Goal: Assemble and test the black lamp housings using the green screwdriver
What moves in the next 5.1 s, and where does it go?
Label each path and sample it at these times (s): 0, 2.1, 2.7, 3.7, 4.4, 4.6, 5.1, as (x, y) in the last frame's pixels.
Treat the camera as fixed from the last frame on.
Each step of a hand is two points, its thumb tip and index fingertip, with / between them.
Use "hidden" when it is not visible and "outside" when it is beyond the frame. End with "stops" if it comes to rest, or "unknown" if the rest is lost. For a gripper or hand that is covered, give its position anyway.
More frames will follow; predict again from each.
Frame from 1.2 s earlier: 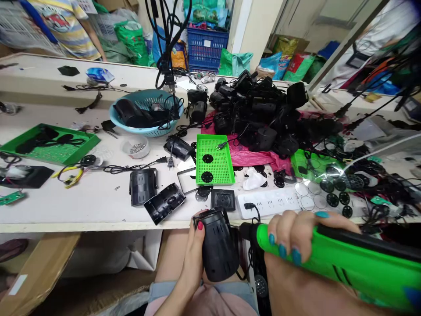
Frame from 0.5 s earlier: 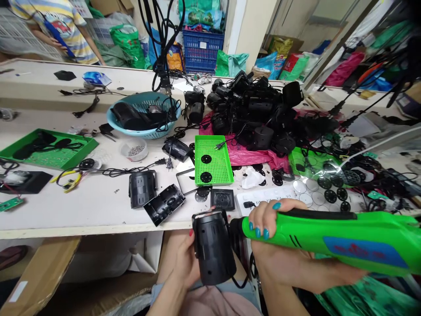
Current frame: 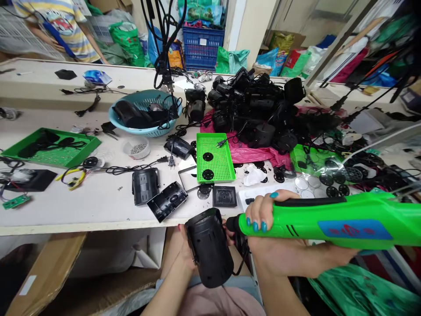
green electric screwdriver: (322, 221) (310, 255) (325, 215) (304, 122) stops
black lamp body with cord: hidden (212, 226) (214, 216) (210, 234) (201, 229) (201, 235) (203, 242)
black half-shell housing cover: hidden (210, 224) (212, 213) (211, 233) (220, 192) (219, 163) (213, 164)
right hand: (372, 251)/(280, 201) (311, 245)/(275, 239) (400, 235)/(286, 199) (219, 256)/(201, 214) (221, 213)/(219, 172) (218, 179)/(217, 151) (210, 176)/(212, 154)

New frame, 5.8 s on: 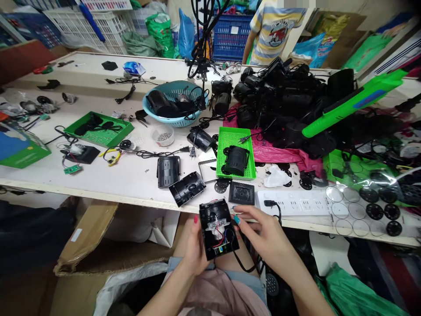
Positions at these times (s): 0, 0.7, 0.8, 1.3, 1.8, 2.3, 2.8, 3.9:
black lamp body with cord: (218, 229) (216, 237) (215, 238) (218, 240) (220, 241) (220, 243) (221, 243) (198, 251)
left hand: (203, 214)/(218, 206) (213, 242)/(216, 216) (213, 245)/(217, 215) (214, 246)/(220, 218) (217, 247)/(217, 212) (217, 247)/(213, 210) (218, 249)/(216, 216) (180, 247)/(193, 236)
right hand: (238, 219)/(232, 211) (234, 234)/(225, 218) (233, 235)/(225, 219) (237, 231)/(229, 221) (241, 235)/(231, 228) (242, 234)/(232, 235) (245, 227)/(237, 238) (266, 196)/(275, 198)

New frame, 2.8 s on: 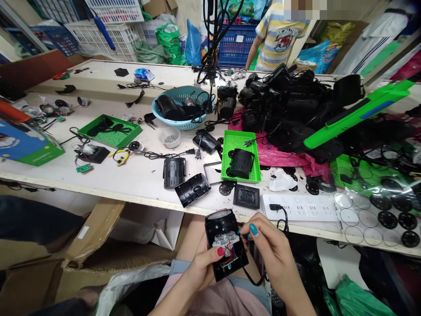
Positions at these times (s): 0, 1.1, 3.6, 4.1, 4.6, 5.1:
black lamp body with cord: (226, 244) (202, 253) (197, 250) (197, 250) (198, 253) (219, 237)
left hand: (223, 250)/(221, 218) (184, 248)/(197, 237) (175, 250)/(193, 232) (177, 249)/(193, 233) (177, 248)/(193, 234) (200, 219)/(216, 213)
right hand: (250, 229)/(242, 239) (271, 199)/(281, 202) unknown

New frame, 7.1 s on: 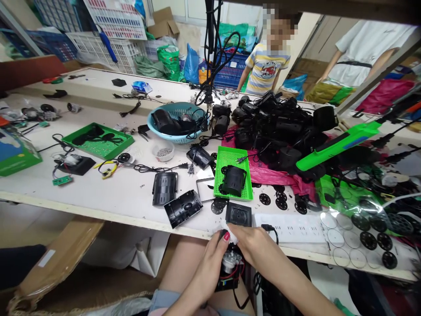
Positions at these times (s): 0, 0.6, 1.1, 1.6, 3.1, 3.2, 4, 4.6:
green electric screwdriver: (337, 147) (337, 147) (337, 147) (337, 147) (337, 147) (337, 147) (359, 213) (352, 265)
black lamp body with cord: (228, 262) (228, 264) (224, 260) (217, 254) (216, 252) (221, 251) stops
white wiping cloth: (228, 234) (231, 235) (231, 229) (251, 206) (272, 196) stops
left hand: (225, 236)/(229, 230) (229, 233)/(235, 233) (221, 225)/(231, 226) (212, 222)/(227, 230) (208, 221)/(229, 233) stops
right hand: (241, 238)/(223, 232) (245, 240)/(222, 227) (244, 234)/(226, 221) (248, 205)/(247, 199) (295, 183)/(301, 177) (323, 174)/(331, 167) (378, 214)/(330, 191) outside/(317, 240)

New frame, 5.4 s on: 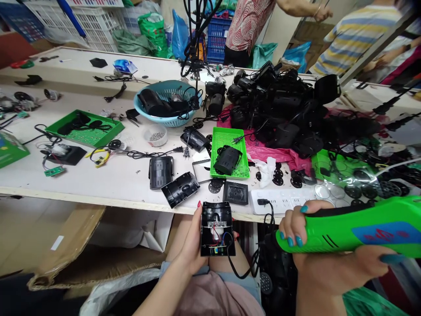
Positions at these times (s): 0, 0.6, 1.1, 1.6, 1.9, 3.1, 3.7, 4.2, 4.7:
green electric screwdriver: (349, 228) (351, 229) (347, 228) (349, 238) (343, 236) (367, 249) (397, 252) outside (381, 232)
black lamp body with cord: (217, 228) (218, 229) (217, 230) (217, 234) (219, 242) (219, 232) (232, 231) (241, 231) (244, 241)
left hand: (205, 204)/(227, 211) (205, 205)/(227, 213) (205, 205)/(228, 211) (223, 240)/(218, 211) (233, 268)/(223, 221) (208, 224)/(223, 218) unknown
right hand: (419, 266)/(310, 213) (398, 252)/(310, 211) (397, 252)/(308, 210) outside/(325, 205) outside/(310, 209) (399, 266)/(316, 225) unknown

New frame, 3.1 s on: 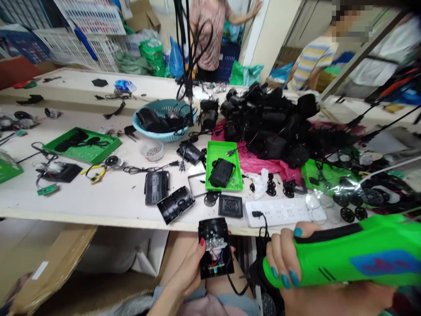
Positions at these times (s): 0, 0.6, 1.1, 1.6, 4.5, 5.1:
green electric screwdriver: (342, 258) (416, 278) hidden hidden (324, 137) (324, 137)
black lamp body with cord: (215, 248) (228, 247) (237, 246) (240, 256) hidden hidden

